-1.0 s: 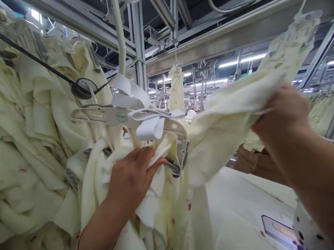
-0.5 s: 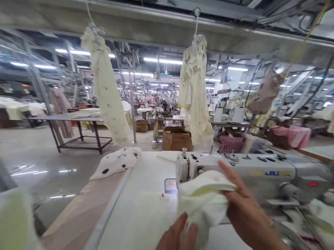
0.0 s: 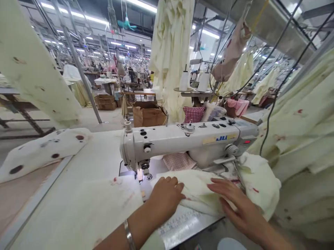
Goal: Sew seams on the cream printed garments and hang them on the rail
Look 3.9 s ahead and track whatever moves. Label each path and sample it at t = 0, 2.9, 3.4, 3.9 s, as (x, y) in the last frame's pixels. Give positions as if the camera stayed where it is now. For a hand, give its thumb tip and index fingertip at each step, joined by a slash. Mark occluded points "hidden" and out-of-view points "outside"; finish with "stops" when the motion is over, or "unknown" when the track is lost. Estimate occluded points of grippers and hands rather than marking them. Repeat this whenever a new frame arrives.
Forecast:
small cream printed fabric piece: (201, 191) (172, 191) stops
large cream printed garment: (102, 212) (111, 227) (114, 225) (103, 236)
left hand: (181, 196)/(181, 188) (135, 195)/(137, 180) (136, 195)/(136, 182) (137, 207)/(135, 192)

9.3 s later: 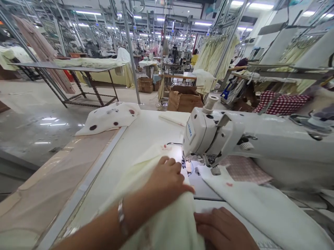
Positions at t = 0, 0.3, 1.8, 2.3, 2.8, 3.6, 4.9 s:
large cream printed garment: (154, 205) (144, 207) (139, 227) hidden hidden (138, 209) (139, 204)
left hand: (197, 195)/(184, 185) (197, 226)/(200, 229) (171, 170)/(169, 170) unknown

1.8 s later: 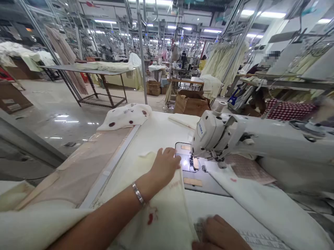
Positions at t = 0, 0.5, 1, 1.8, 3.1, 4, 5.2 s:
large cream printed garment: (154, 208) outside outside (153, 193) (154, 189) (158, 177) (159, 168)

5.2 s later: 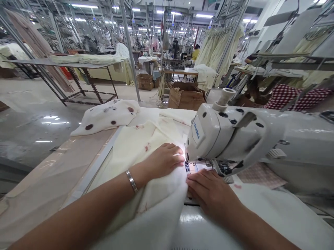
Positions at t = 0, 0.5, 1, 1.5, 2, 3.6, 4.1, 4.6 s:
large cream printed garment: (146, 181) (137, 192) (119, 188) (123, 189) (118, 193) (113, 183) (124, 174) (126, 169)
left hand: (183, 162)/(180, 163) (171, 204)/(178, 190) (131, 208)/(139, 189) (179, 184)/(175, 184) (184, 217)/(180, 205) (181, 218)/(188, 188) (184, 207)/(190, 180) (170, 188)/(173, 171)
right hand: (192, 187)/(186, 183) outside/(73, 222) (193, 228)/(183, 214) (186, 211)/(181, 203) (200, 192)/(194, 193) (195, 170)/(196, 166) unknown

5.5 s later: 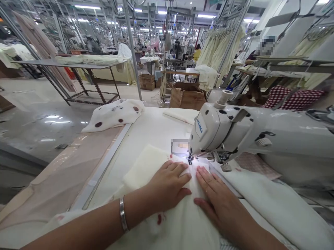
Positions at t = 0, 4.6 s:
large cream printed garment: (170, 208) (116, 176)
left hand: (191, 190)/(192, 178) (169, 204)/(176, 178)

